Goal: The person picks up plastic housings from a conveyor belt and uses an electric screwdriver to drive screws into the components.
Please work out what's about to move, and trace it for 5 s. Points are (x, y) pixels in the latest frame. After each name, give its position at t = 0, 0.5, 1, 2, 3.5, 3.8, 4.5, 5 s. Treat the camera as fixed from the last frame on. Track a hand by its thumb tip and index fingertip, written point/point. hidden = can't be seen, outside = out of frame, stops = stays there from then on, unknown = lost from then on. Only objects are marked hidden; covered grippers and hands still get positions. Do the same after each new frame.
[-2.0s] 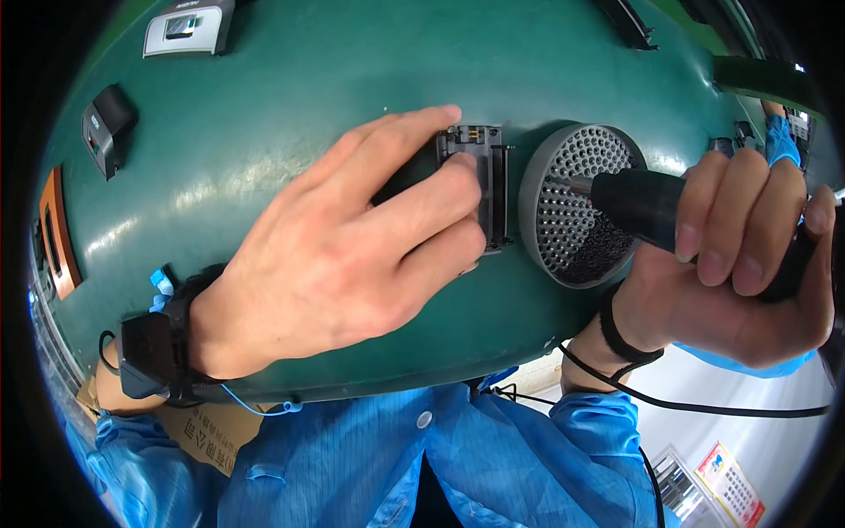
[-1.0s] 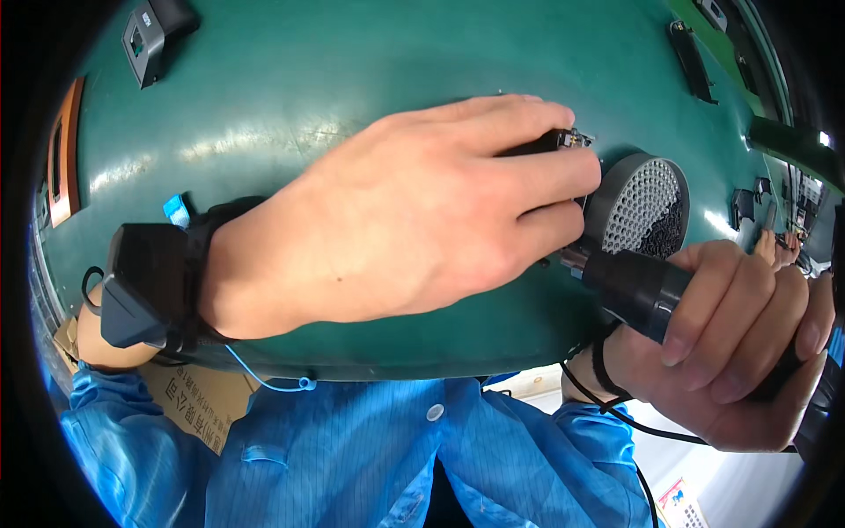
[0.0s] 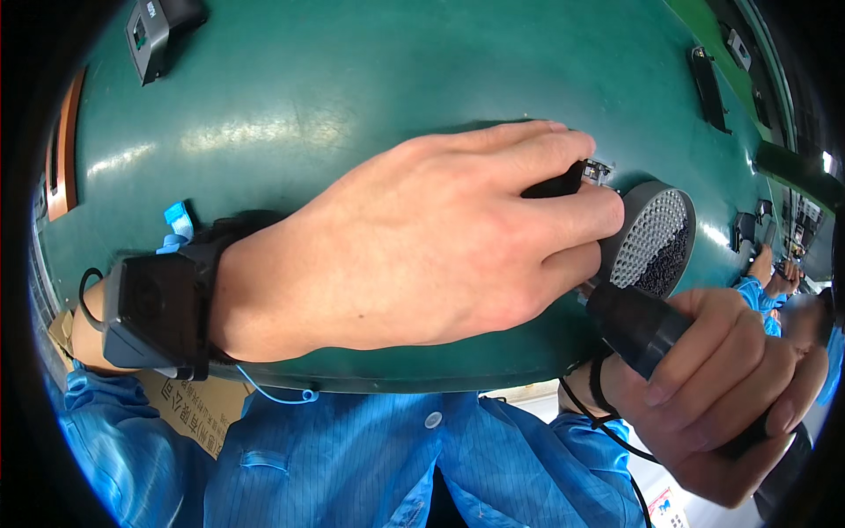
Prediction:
black electric screwdriver: (693, 376) (688, 391) (792, 365) (769, 279) (782, 286) (775, 250) (801, 271) (771, 221)
black and gray plastic housing: (576, 219) (582, 219) (595, 76) hidden hidden hidden hidden hidden
black and gray plastic housing: hidden hidden hidden outside (535, 178) (553, 171) (552, 180) (565, 183)
left hand: (519, 263)/(535, 239) (534, 269)/(548, 234) (562, 182)/(610, 106) outside (441, 245)/(473, 184) (459, 243)/(500, 178) (472, 252)/(513, 198) (498, 251)/(519, 215)
right hand: (779, 431)/(782, 390) (741, 515)/(766, 434) (821, 352)/(808, 349) (805, 269)/(800, 270) (832, 325)/(829, 302) (832, 279)/(825, 253) unknown

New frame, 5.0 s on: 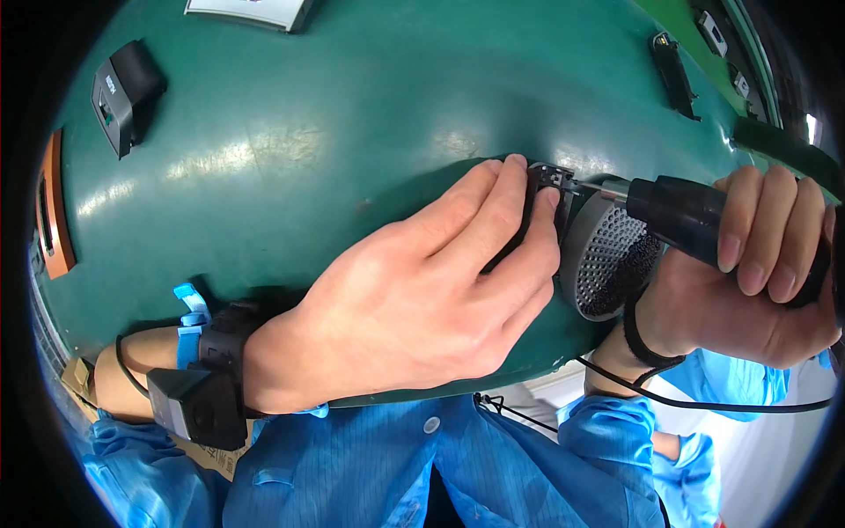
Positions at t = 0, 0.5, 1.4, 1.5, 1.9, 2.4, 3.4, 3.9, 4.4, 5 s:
black electric screwdriver: (739, 231) (730, 250) (723, 276) (722, 277) (721, 280) (740, 252) (718, 214) (758, 273) (761, 331) (767, 423)
black and gray plastic housing: (544, 218) (550, 219) (551, 220) (550, 221) (548, 220) (559, 213) (554, 212) (559, 219) (728, 429) (718, 495)
left hand: (491, 271)/(507, 237) (497, 276)/(517, 239) (512, 278)/(540, 227) (513, 277)/(539, 227) (509, 276)/(535, 224) (504, 270)/(532, 226) (499, 261)/(525, 224) (481, 270)/(532, 213) (755, 396)/(689, 424) (722, 505)/(724, 486)
right hand: (826, 276)/(818, 210) (829, 320)/(833, 258) (823, 267)/(806, 245) (823, 269)/(807, 247) (824, 277)/(812, 255) (828, 297)/(826, 257) (819, 267)/(806, 218) (826, 300)/(821, 262) (701, 358)/(704, 237) (742, 435)/(734, 372)

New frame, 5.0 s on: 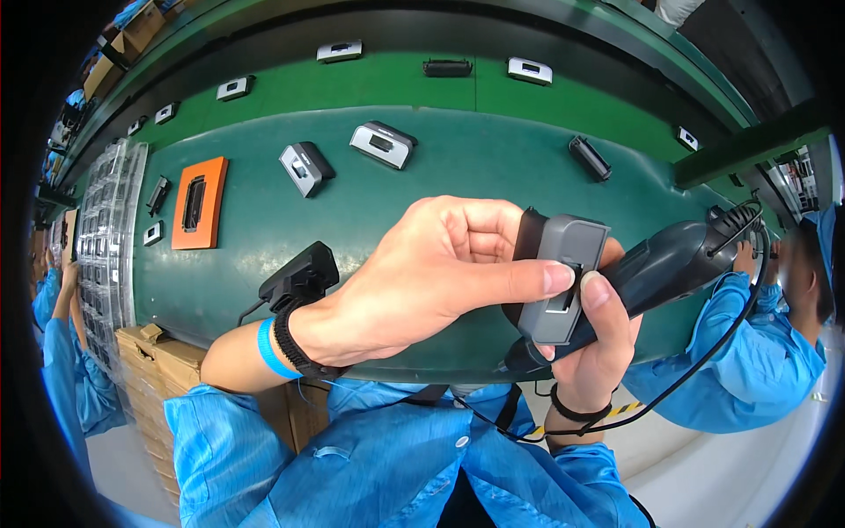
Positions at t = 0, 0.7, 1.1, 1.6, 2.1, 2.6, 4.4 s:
black electric screwdriver: (631, 284) (634, 294) (640, 320) (639, 346) (637, 304) (636, 309) hidden
black and gray plastic housing: (560, 279) (557, 307) (549, 302) (560, 326) (541, 306) (539, 303) (483, 212)
left hand: (557, 274)/(550, 266) (535, 323)/(529, 302) (539, 337)/(551, 300) (538, 348)/(567, 308) (535, 321)/(559, 275) (537, 327)/(562, 272) (465, 276)/(486, 246)
right hand: (588, 277)/(573, 259) (625, 309)/(597, 232) (597, 331)/(604, 285) (568, 343)/(607, 308) (595, 283)/(590, 274) (587, 288)/(593, 283) unknown

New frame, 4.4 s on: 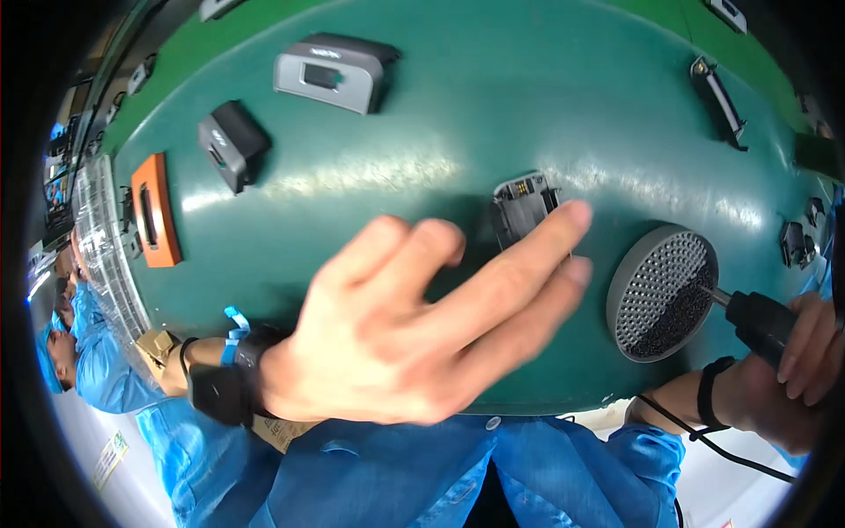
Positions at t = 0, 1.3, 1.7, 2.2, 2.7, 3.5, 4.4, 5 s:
black electric screwdriver: hidden (781, 348) (774, 322) (782, 304) (783, 300) (772, 410) (761, 430) (755, 423)
black and gray plastic housing: (528, 222) (523, 230) (572, 227) (592, 223) (599, 221) (591, 213) stops
left hand: (492, 309)/(531, 271) (496, 288)/(518, 248) (523, 283)/(563, 238) (548, 286)/(586, 232) (545, 281)/(587, 235) (614, 375)/(655, 359) (617, 383)/(644, 387) (590, 368)/(615, 376)

